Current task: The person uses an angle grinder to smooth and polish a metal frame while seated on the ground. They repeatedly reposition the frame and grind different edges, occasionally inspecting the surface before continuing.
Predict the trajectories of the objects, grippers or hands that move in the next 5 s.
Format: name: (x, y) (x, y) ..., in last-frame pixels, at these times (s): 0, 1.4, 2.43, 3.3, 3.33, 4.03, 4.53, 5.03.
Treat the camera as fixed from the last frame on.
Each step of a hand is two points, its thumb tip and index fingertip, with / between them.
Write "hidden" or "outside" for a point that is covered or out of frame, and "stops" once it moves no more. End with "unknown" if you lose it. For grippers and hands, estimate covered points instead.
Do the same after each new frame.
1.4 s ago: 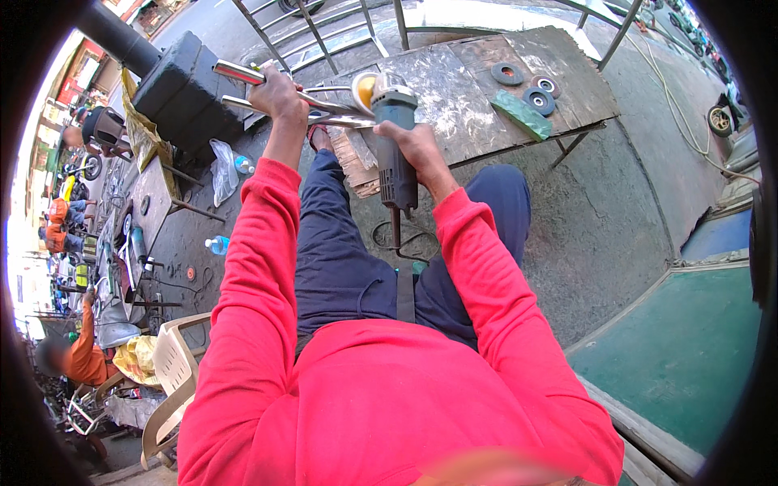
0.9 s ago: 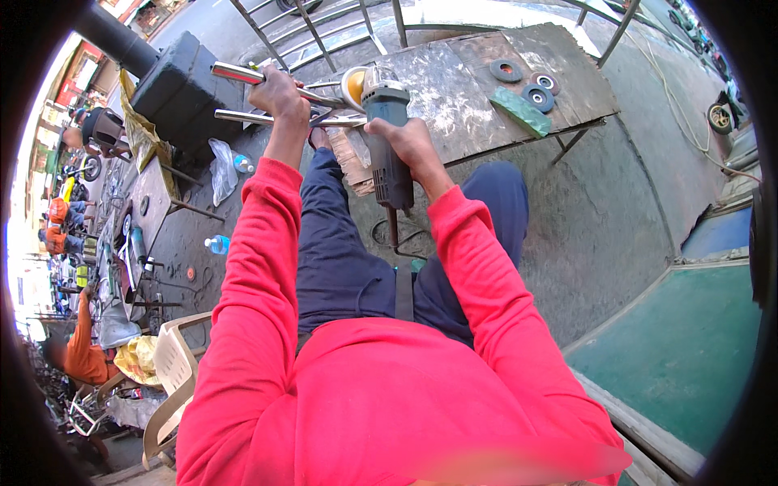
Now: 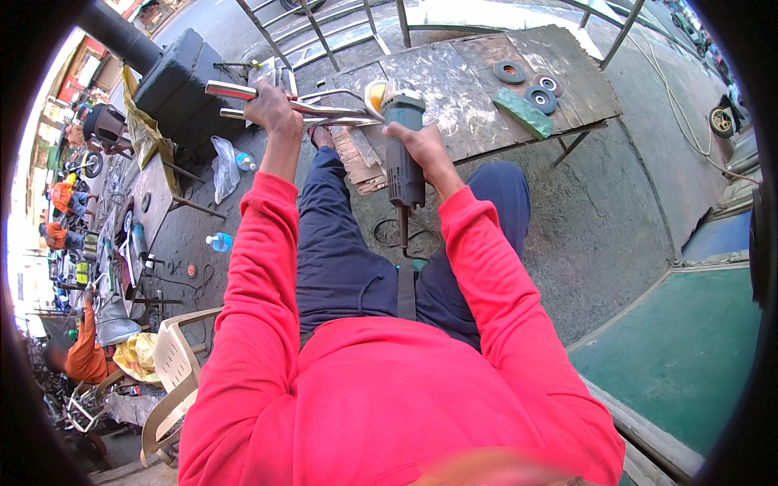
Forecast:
teal and black angle grinder: (404, 146) (403, 171) (411, 171) (478, 146) (482, 145) (516, 154) (500, 154) (485, 158)
U-shaped chrome tube frame: (306, 109) (294, 105) (301, 123) (358, 130) (361, 130) (375, 135) (375, 137) (354, 133)
left hand: (261, 78)/(265, 87) (258, 85)/(259, 100) (258, 124)/(263, 146) (314, 166)/(326, 172) (318, 166)/(332, 171) (371, 181)/(349, 178) (376, 190)/(366, 202) (341, 191)/(327, 190)
right hand: (387, 130)/(397, 137) (385, 162)/(399, 165) (393, 164)/(410, 168) (467, 130)/(473, 142) (472, 129)/(478, 142) (511, 139)/(512, 153) (492, 140)/(495, 153) (470, 151)/(479, 156)

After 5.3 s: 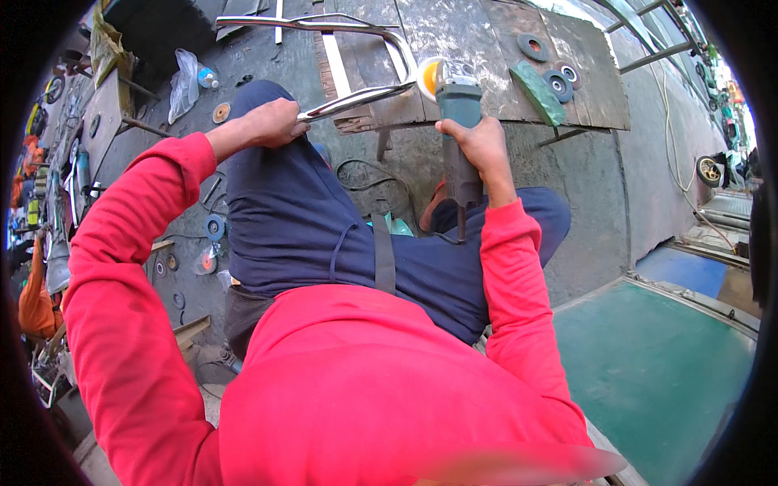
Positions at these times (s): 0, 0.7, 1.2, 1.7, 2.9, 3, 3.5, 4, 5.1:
teal and black angle grinder: (459, 131) (447, 123) (441, 126) (444, 121) (438, 119) (434, 119) (429, 122) (419, 126) (409, 128)
right hand: (444, 127)/(461, 134) (428, 120)/(454, 125) (425, 119)/(452, 123) (423, 118)/(450, 123) (418, 112)/(443, 120) (415, 114)/(439, 121) (409, 116)/(436, 124) (402, 121)/(427, 125) (386, 120)/(413, 123)

